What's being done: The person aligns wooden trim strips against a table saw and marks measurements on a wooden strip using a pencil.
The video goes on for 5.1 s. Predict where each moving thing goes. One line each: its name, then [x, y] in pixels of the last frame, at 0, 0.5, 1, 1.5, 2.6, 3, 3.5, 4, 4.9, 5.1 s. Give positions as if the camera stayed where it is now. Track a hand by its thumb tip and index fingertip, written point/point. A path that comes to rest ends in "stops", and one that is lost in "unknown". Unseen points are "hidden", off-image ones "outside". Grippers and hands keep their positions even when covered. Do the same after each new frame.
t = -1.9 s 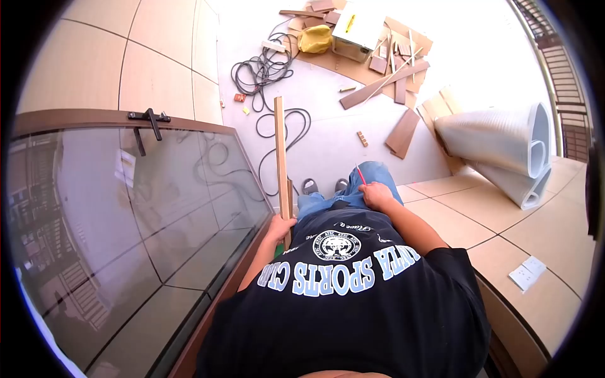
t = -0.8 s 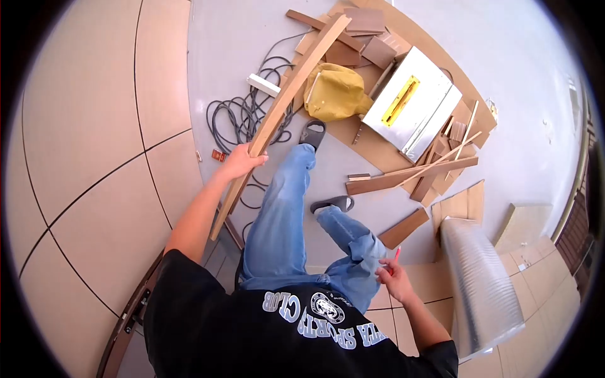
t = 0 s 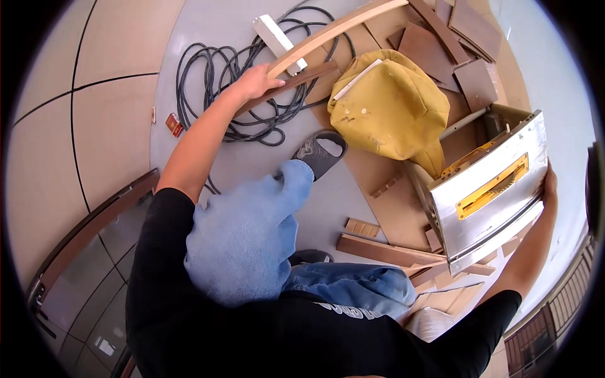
long wooden trim strip: [298, 52] [267, 56] [416, 55] stops
short wooden trim strip: [286, 85] [277, 89] [345, 52] [528, 141] [515, 145] stops
red pencil: hidden hidden [565, 205] [549, 233] [533, 226] stops
left hand: [285, 81]/[273, 70] [264, 107]/[259, 91] [303, 71]/[302, 51] [529, 161]/[535, 149] [512, 162]/[519, 151] [510, 164]/[516, 153] [515, 160]/[521, 150] stops
right hand: [547, 159]/[539, 158] [548, 159]/[540, 161] [564, 186]/[565, 181] [535, 211]/[543, 207] [516, 209]/[523, 205] stops

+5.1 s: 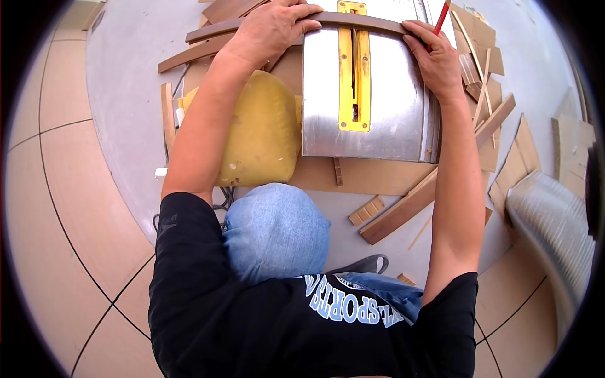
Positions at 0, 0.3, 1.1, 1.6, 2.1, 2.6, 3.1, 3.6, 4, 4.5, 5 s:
short wooden trim strip: [302, 19] [302, 22] [298, 15] [295, 22] [296, 22] [298, 17] [298, 23] [296, 21] [296, 23] [295, 7] [289, 12]
left hand: [318, 27]/[314, 13] [318, 32]/[313, 18] [301, 22]/[302, 7] [298, 27]/[300, 11] [300, 29]/[301, 12] [303, 24]/[304, 8] [299, 29]/[302, 13] [301, 27]/[303, 11] [303, 32]/[303, 14] [294, 16]/outside [325, 20]/[321, 5]

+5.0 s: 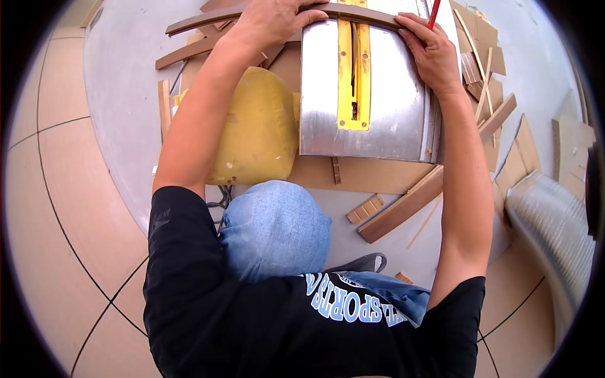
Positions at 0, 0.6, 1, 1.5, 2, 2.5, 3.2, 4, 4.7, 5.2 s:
short wooden trim strip: [287, 9] [287, 15] [288, 17] [287, 10] [287, 16] [287, 17] [288, 12] [288, 18] outside [121, 230]
red pencil: [434, 14] [435, 16] [434, 18] [434, 14] [433, 16] [434, 15] [436, 14] [437, 15] [470, 27] [473, 24]
left hand: [324, 16]/[320, 1] [324, 25]/[321, 10] [324, 28]/[321, 13] [320, 19]/[319, 5] [321, 26]/[319, 11] [322, 28]/[319, 13] [324, 21]/[321, 8] [323, 28]/[320, 14] outside [121, 209]/[118, 204]
right hand: [402, 32]/[397, 17] [403, 37]/[398, 25] [402, 40]/[398, 28] [403, 33]/[397, 20] [403, 38]/[397, 26] [403, 39]/[397, 27] [403, 34]/[398, 21] [404, 38]/[399, 26] [436, 23]/[435, 8] [444, 23]/[437, 9]

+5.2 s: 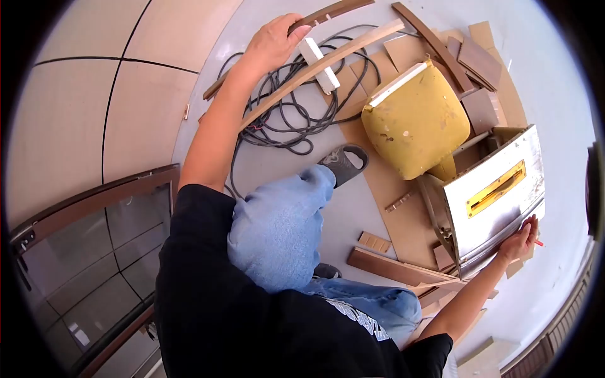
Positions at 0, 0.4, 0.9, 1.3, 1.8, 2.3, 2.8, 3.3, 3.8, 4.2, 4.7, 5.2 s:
long wooden trim strip: [307, 73] [307, 73] [304, 79] [326, 46] [486, 164] [501, 228] [518, 245] [517, 233] [517, 229] stops
short wooden trim strip: [282, 34] [229, 101] [238, 100] [238, 100] hidden hidden hidden hidden hidden hidden hidden hidden
red pencil: [537, 242] [539, 238] [539, 238] [537, 239] [509, 348] [495, 341] [520, 311] [533, 249] stops
left hand: [307, 28]/[301, 20] [243, 93]/[239, 89] [277, 102]/[270, 94] [275, 69]/[267, 62] [526, 212]/[533, 215] [568, 103]/[562, 99] [531, 154]/[536, 148] [518, 158]/[523, 149] [515, 164]/[521, 156] stops
right hand: [530, 226]/[535, 217] [531, 223]/[535, 214] [531, 224]/[535, 216] [531, 225]/[536, 216] [504, 306]/[527, 306] [477, 325]/[493, 322] [502, 302]/[512, 298] [519, 234]/[530, 233] [519, 229]/[527, 228] stops

